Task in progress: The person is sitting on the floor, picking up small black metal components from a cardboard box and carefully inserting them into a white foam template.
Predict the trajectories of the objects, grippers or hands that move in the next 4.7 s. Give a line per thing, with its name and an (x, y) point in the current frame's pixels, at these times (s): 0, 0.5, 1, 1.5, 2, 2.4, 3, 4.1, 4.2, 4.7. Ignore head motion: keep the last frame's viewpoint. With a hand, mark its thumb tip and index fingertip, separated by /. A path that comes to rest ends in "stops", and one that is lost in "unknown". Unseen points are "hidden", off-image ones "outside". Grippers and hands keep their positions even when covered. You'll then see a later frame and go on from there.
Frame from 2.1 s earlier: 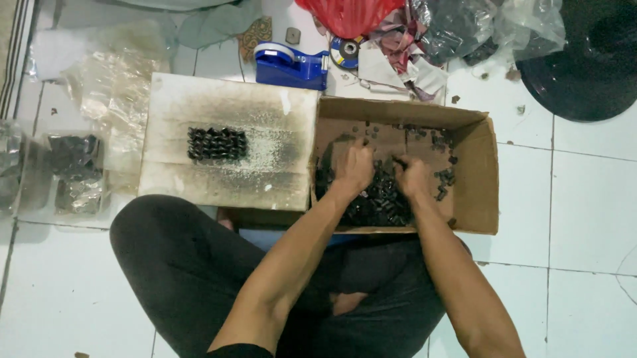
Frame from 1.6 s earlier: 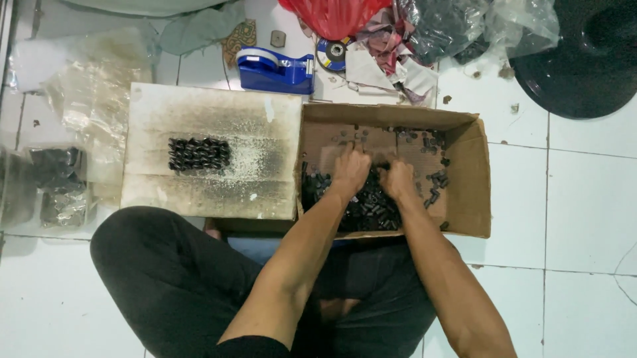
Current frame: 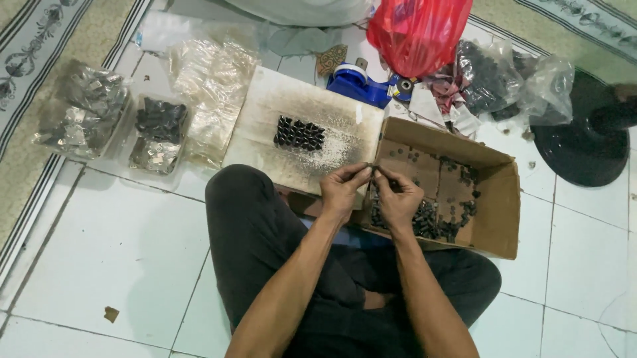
small black metal component: (373, 167) (360, 169) (349, 161) (311, 150) (307, 150) (307, 148) hidden hidden hidden hidden
left hand: (370, 172)/(364, 165) (358, 172)/(352, 164) (344, 164)/(339, 159) (307, 168)/(312, 163) (306, 170)/(311, 164) (306, 168)/(311, 164) (345, 176)/(348, 171) (412, 180)/(414, 172) (418, 183)/(417, 180) (420, 175)/(420, 165)
right hand: (378, 174)/(380, 169) (366, 177)/(362, 170) (351, 166)/(354, 160) (317, 153)/(324, 147) (312, 154)/(321, 150) (313, 156)/(321, 150) (357, 166)/(364, 160) (432, 202)/(440, 203) (431, 203)/(437, 205) (431, 206)/(433, 203)

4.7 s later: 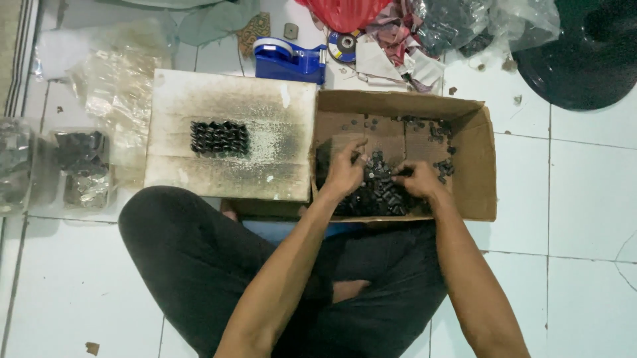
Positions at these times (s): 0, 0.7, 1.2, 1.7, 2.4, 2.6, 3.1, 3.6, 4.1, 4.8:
small black metal component: (395, 176) (348, 162) (333, 164) (332, 168) (264, 147) (245, 137) (238, 132) (239, 129) stops
left hand: (363, 155)/(365, 142) (338, 164)/(332, 164) (322, 167)/(317, 162) (321, 169)/(315, 162) (254, 166)/(254, 156) (245, 169)/(242, 161) (255, 168)/(243, 149) (259, 168)/(247, 152) (301, 173)/(308, 163) (351, 175)/(351, 182)
right hand: (395, 180)/(398, 175) (349, 169)/(357, 163) (328, 171)/(332, 167) (329, 176)/(331, 169) (262, 152)/(258, 146) (246, 139)/(242, 126) (241, 135)/(235, 107) (243, 135)/(234, 107) (361, 121)/(362, 113) (398, 174)/(406, 176)

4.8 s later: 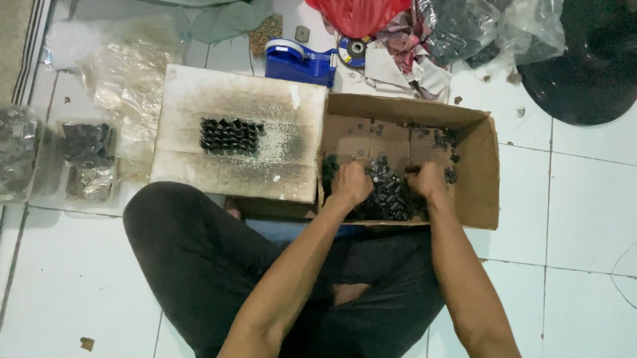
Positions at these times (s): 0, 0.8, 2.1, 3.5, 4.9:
small black metal component: hidden (402, 172) (353, 160) (289, 147) (245, 140)
left hand: (364, 174)/(364, 181) (373, 184)/(374, 184) (347, 160)/(344, 154) (284, 150)/(282, 145) (251, 163)/(247, 144)
right hand: (407, 175)/(415, 177) (401, 172)/(407, 170) (357, 165)/(365, 160) (292, 153)/(295, 147) (252, 143)/(246, 123)

